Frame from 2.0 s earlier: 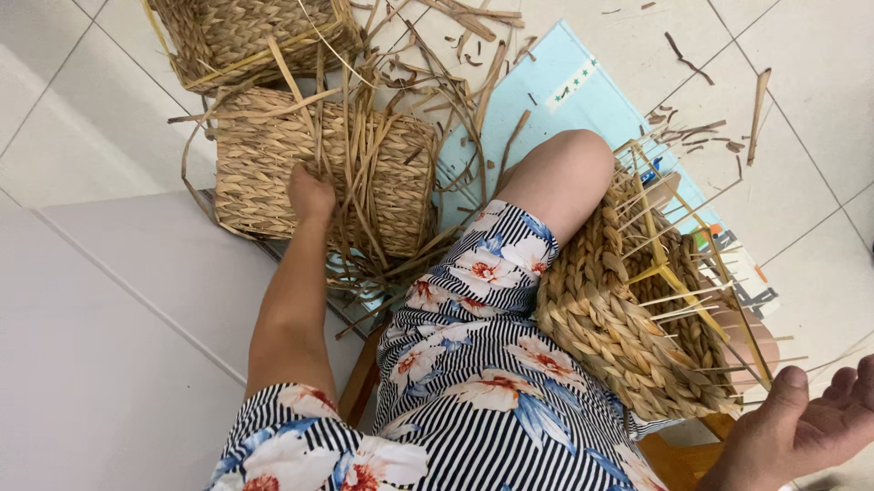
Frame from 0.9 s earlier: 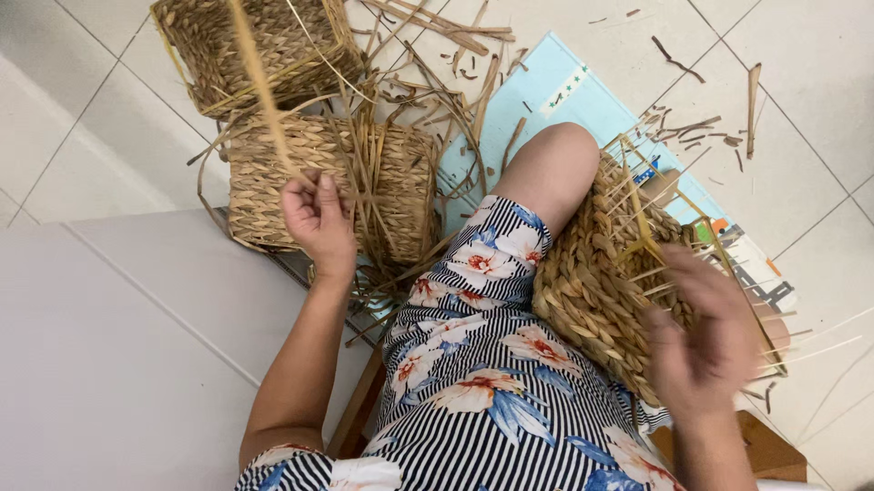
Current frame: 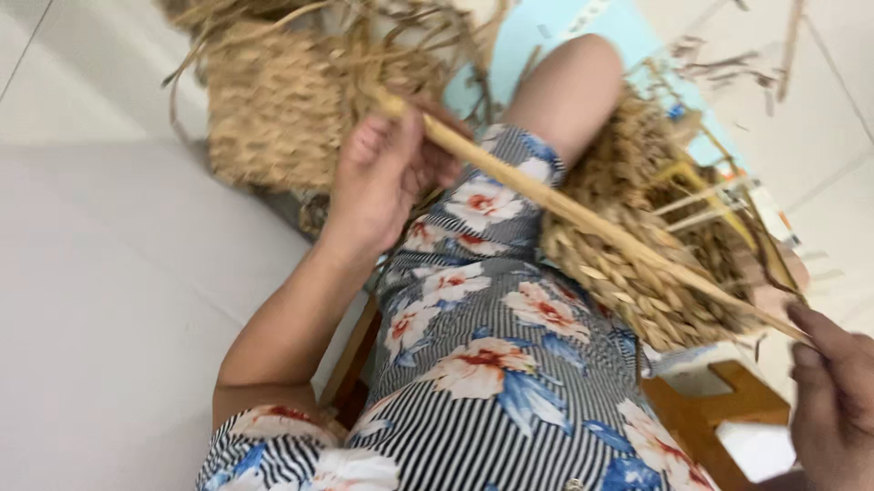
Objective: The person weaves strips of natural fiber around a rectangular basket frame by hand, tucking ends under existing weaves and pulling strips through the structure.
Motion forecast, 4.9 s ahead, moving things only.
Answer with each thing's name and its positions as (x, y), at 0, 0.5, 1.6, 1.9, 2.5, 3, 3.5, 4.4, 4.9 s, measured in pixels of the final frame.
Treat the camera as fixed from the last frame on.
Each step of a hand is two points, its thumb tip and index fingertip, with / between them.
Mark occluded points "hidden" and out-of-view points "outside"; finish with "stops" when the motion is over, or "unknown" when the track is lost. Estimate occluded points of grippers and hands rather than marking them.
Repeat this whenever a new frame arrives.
unfinished woven basket with yellow frame: (655, 232) (655, 232) (680, 261) (673, 255) (667, 262) (662, 259) (663, 260) (654, 256) (655, 259)
long tan fiber strip: (587, 218) (749, 375) (805, 374) (797, 372) (813, 385) (799, 377) (785, 375) (783, 389) (695, 286)
left hand: (423, 119)/(442, 116) (662, 299)/(672, 290) (723, 274)/(746, 255) (712, 277)/(733, 250) (700, 270)/(717, 264) (687, 272)/(707, 267) (701, 273)/(716, 266) (646, 266)/(645, 253) (629, 247)/(627, 237)
right hand: (796, 369)/(794, 342) (739, 448)/(784, 420) (708, 327)/(732, 298) (701, 308)/(711, 294) (735, 301)/(746, 294) (708, 296)/(723, 281) (700, 296)/(712, 282) (711, 300)/(722, 292) (702, 327)/(700, 303)

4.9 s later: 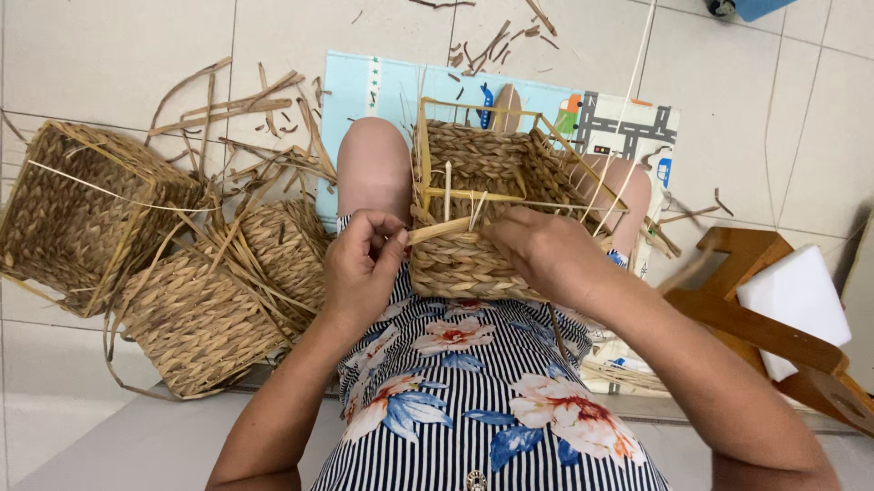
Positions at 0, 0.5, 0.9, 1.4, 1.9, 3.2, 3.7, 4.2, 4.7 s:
unfinished woven basket with yellow frame: (505, 202) (505, 201) (504, 199) (503, 201) (505, 200) (502, 202) (501, 204) (484, 212) (480, 215)
long tan fiber strip: (471, 225) (514, 279) (512, 284) (490, 290) (465, 289) (447, 257) (418, 217) (416, 225) (425, 222)
left hand: (402, 234)/(395, 229) (415, 240)/(411, 222) (417, 244)/(409, 241) (426, 268)/(414, 268) (408, 261)/(403, 261) (424, 259)/(429, 231) (407, 218)/(411, 201) (412, 203)/(418, 186) (420, 193)/(420, 187)
right hand: (501, 250)/(487, 233) (509, 258)/(486, 229) (501, 253)/(485, 230) (494, 240)/(487, 224) (480, 260)/(468, 242) (457, 214)/(451, 203) (440, 228)/(441, 213) (431, 227)/(433, 209) (431, 231)/(425, 208)

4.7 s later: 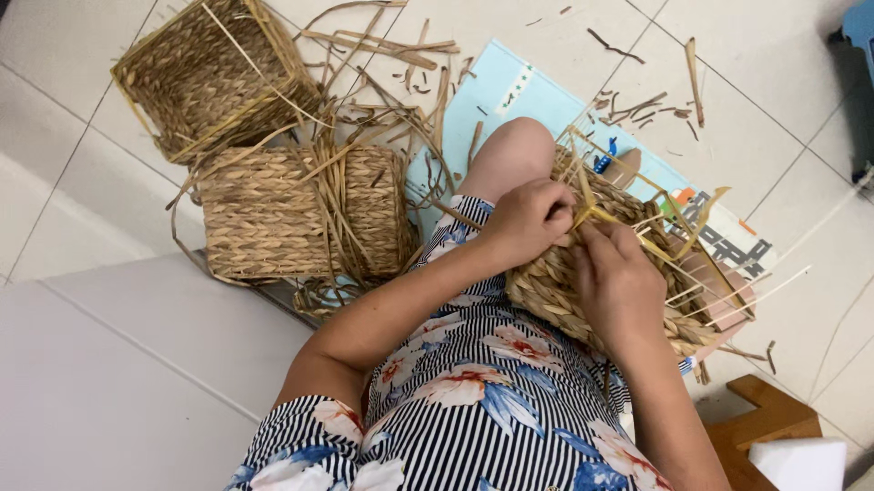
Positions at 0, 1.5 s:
unfinished woven basket with yellow frame: (621, 259) (611, 244)
long tan fiber strip: (563, 239) (534, 236)
left hand: (565, 212)/(565, 206) (341, 191)/(325, 201)

